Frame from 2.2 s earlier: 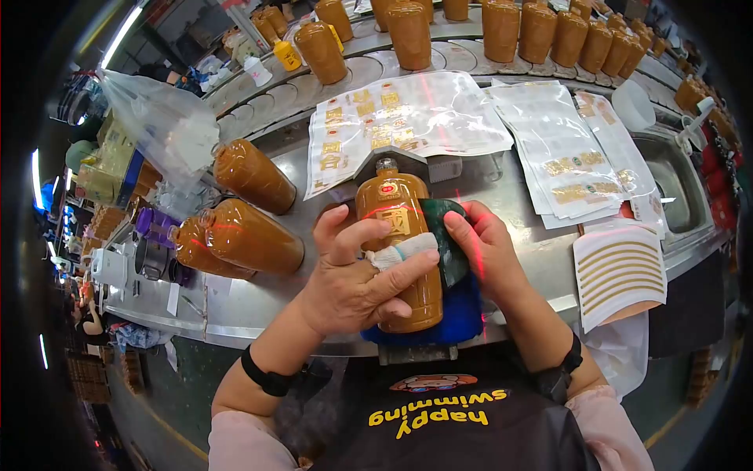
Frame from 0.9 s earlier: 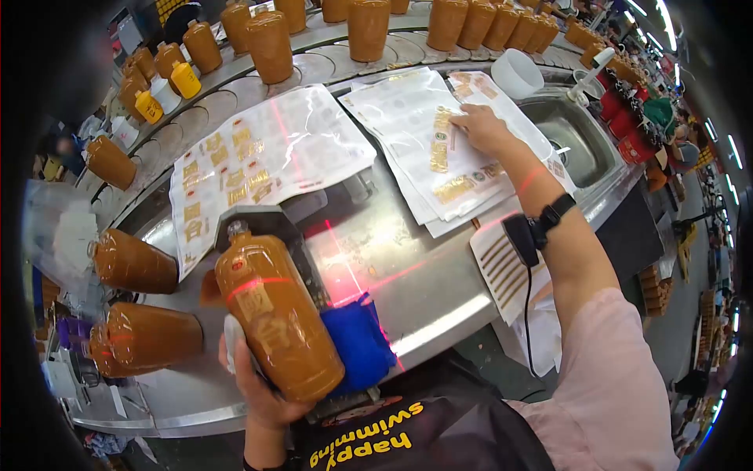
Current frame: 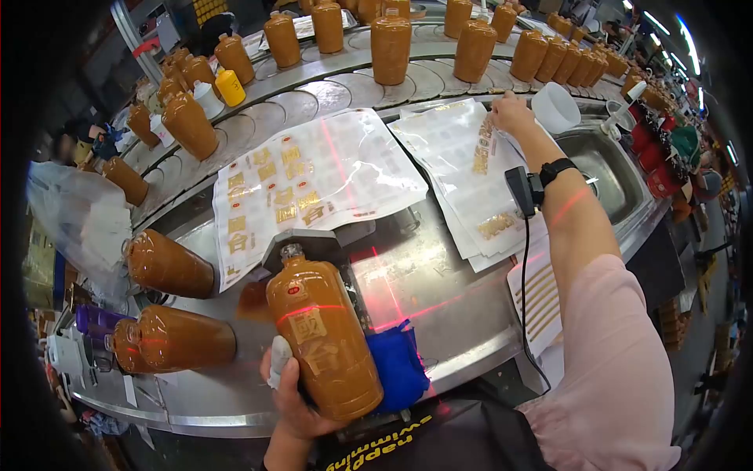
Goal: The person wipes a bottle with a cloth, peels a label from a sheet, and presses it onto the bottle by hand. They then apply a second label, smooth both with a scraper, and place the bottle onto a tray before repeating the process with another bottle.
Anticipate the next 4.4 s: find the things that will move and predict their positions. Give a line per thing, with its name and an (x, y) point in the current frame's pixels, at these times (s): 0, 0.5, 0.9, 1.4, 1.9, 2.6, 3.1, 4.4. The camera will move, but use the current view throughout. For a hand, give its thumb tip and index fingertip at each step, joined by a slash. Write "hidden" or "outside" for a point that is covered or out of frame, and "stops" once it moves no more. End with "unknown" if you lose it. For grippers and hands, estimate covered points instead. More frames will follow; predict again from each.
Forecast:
brown ceramic bottle with gold characters: (322, 336) (315, 369) (318, 357) (318, 357) (318, 357) (319, 353) stops
wide gold label with green emblem: (482, 144) (378, 281) (341, 400) (348, 387) (344, 385) (340, 389) stops
left hand: (348, 395)/(292, 363) (318, 406)/(235, 297) (310, 410)/(311, 407) (313, 392)/(308, 397) (313, 392)/(307, 397) (312, 391)/(308, 397) (306, 387)/(291, 367) (331, 400)/(283, 336)
right hand: (490, 116)/(495, 112) (403, 303)/(425, 285) (410, 371)/(424, 359) (413, 358)/(420, 356) (407, 352)/(406, 346) (359, 372)/(360, 310) (362, 381)/(359, 311) (386, 414)/(371, 415)

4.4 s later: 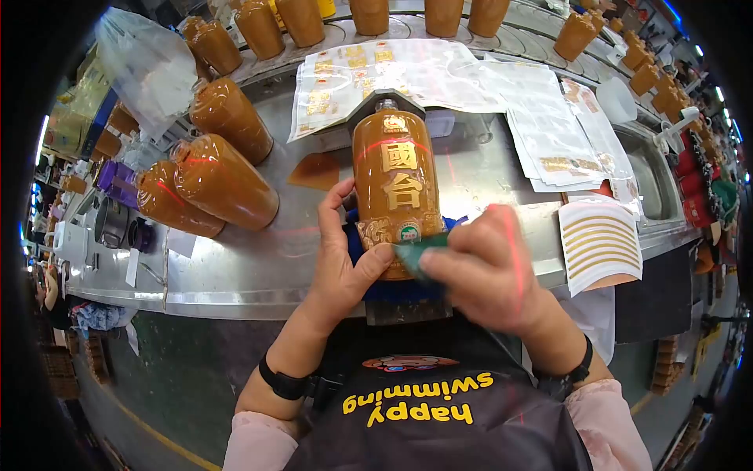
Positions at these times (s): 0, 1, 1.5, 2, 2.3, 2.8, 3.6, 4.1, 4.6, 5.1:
brown ceramic bottle with gold characters: (397, 188) (379, 195) (367, 189) (383, 192) (394, 193) (397, 192) (396, 179) (408, 186) (403, 190) (402, 192)
dark green scraper: (420, 256) (456, 252) (458, 254) (456, 254) (458, 253) (448, 197) (428, 227) (460, 238) (445, 282) (430, 195)
wide gold label with green emblem: (404, 232) (385, 237) (395, 235) (403, 234) (393, 236) (399, 236) (414, 234) (424, 232) (402, 234) (404, 234)
left hand: (392, 248)/(352, 182) (370, 255)/(344, 197) (408, 288)/(386, 225) (408, 276)/(359, 204) (414, 276)/(353, 200) (416, 279)/(357, 195) (421, 279)/(382, 202) (426, 284)/(409, 217) (415, 274)/(369, 198) (412, 275)/(357, 195)
right hand: (448, 275)/(441, 260) (452, 232)/(454, 230) (451, 230)/(453, 227) (449, 231)/(451, 229) (454, 232)/(455, 230) (456, 228)/(417, 201) (440, 215)/(443, 183) (460, 223)/(461, 210) (456, 265)/(458, 247) (451, 226)/(448, 211)

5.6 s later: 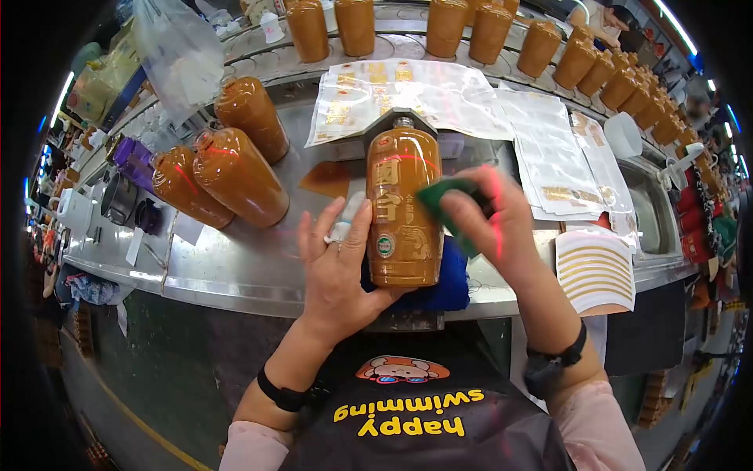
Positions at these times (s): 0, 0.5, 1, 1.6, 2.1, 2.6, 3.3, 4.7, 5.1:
dark green scraper: (451, 210) (455, 215) (428, 245) (412, 261) (405, 246) (439, 258) (456, 266) hidden hidden
wide gold label with green emblem: (398, 245) (405, 245) (389, 243) (412, 240) (410, 241) (408, 242) (385, 243) (404, 244) (408, 239)
thin gold strip label: hidden hidden hidden hidden hidden hidden hidden (580, 237) (413, 287)
left hand: (409, 284)/(363, 200) (412, 284)/(362, 203) (406, 289)/(354, 203) (407, 285)/(354, 206) (407, 283)/(358, 206) (409, 285)/(376, 215) (379, 298)/(358, 250) (398, 288)/(373, 230) (398, 297)/(390, 280)
right hand: (446, 216)/(448, 199) (438, 217)/(443, 199) (428, 216)/(431, 199) (422, 293)/(404, 272) (403, 226)/(413, 219) (447, 237)/(449, 234) (473, 255)/(473, 243) (588, 244)/(592, 243) (436, 293)/(444, 286)

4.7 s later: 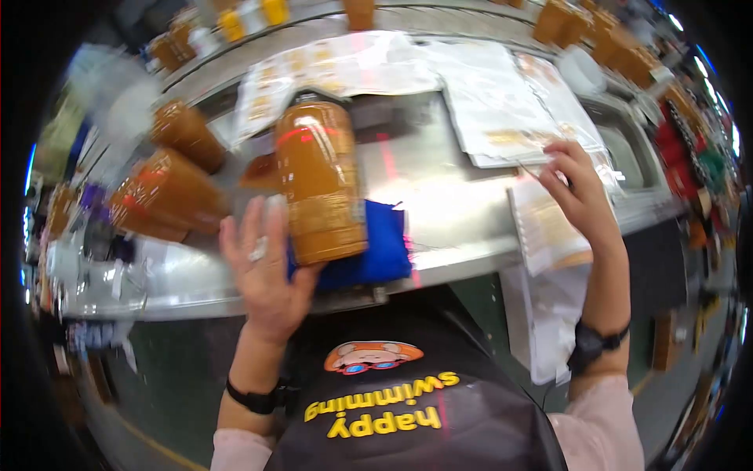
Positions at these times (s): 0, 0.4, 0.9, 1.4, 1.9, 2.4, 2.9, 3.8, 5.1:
thin gold strip label: (532, 173) (316, 255) (316, 254) (335, 248) (332, 249) (323, 251) (327, 251) (363, 246) (384, 242)
left hand: (319, 260)/(278, 206) (304, 267)/(300, 252) (284, 251)/(281, 244) (307, 247)/(277, 217) (304, 247)/(276, 213) (294, 244)/(277, 213) (304, 280)/(291, 270) (321, 288)/(327, 287) (333, 277)/(348, 280)
right hand: (543, 179)/(548, 178) (338, 256)/(343, 248) (349, 250)/(358, 245) (364, 244)/(372, 240) (363, 243)/(369, 242) (344, 250)/(370, 242) (342, 250)/(368, 242) (409, 251)/(421, 241) (422, 246)/(443, 247)

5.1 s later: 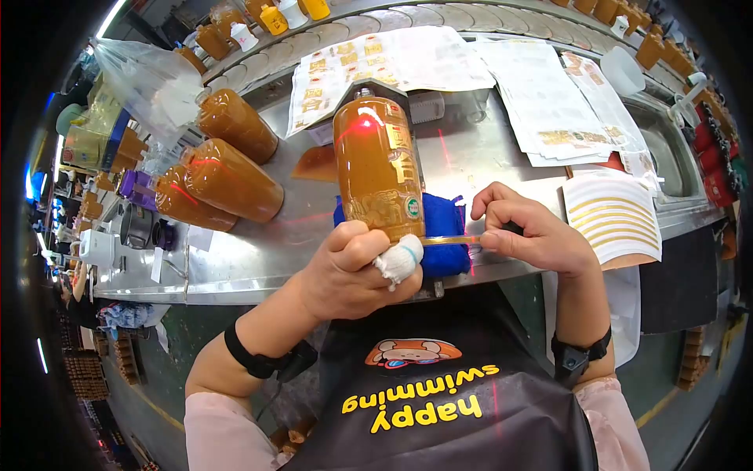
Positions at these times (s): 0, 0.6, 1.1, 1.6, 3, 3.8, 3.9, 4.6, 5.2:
wide gold label with green emblem: (398, 208) (392, 209) (379, 210) (381, 209) hidden (400, 206) stops
thin gold strip label: (445, 240) (441, 240) (430, 240) (423, 241) (414, 242) (397, 247) (397, 246) (401, 246) (382, 249)
left hand: (391, 272)/(407, 276) (389, 274)/(406, 274) (376, 280)/(391, 276) (375, 278)/(383, 278) (375, 272)/(392, 269) (385, 256)/(356, 206) (387, 247)/(357, 198) (373, 241)/(347, 196) (341, 251)/(333, 232)
right hand: (483, 246)/(501, 247) (481, 245)/(497, 244) (470, 242)/(487, 242) (467, 242)/(486, 242) (442, 240)/(453, 231) (428, 258)/(440, 240) (424, 259)/(439, 241) (416, 255)/(435, 237) (409, 250)/(435, 239)

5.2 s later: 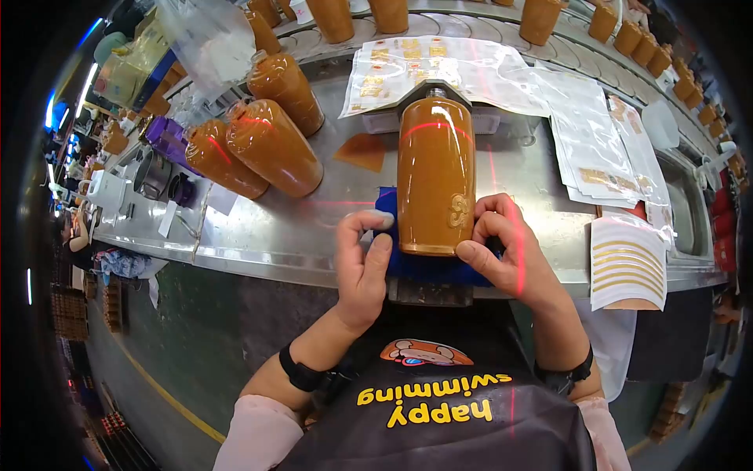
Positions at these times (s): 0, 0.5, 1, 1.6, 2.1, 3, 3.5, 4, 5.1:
dark green scraper: hidden hidden (528, 242) (503, 260) (467, 255) (477, 258) (480, 259) (503, 254) hidden
wide gold label with green emblem: (458, 211) (457, 212) (459, 211) (458, 210) (449, 210) (433, 208) (443, 209) (454, 210) hidden
thin gold strip label: (428, 250) (460, 251) (454, 250) hidden hidden (426, 247) (428, 249) (447, 251) hidden
left hand: (387, 244)/(382, 222) (421, 272)/(439, 274) (436, 252)/(423, 217) (439, 275)/(453, 271) (433, 252)/(440, 197) (428, 259)/(400, 190) (436, 256)/(407, 187) (411, 268)/(422, 251) (425, 248)/(384, 182)
right hand: (457, 256)/(479, 250) (477, 249)/(486, 242) (529, 229)/(526, 201) (508, 237)/(510, 225) (476, 234)/(480, 221) (475, 238)/(478, 225) (479, 239)/(481, 228) (505, 230)/(504, 223) (655, 176)/(659, 176)

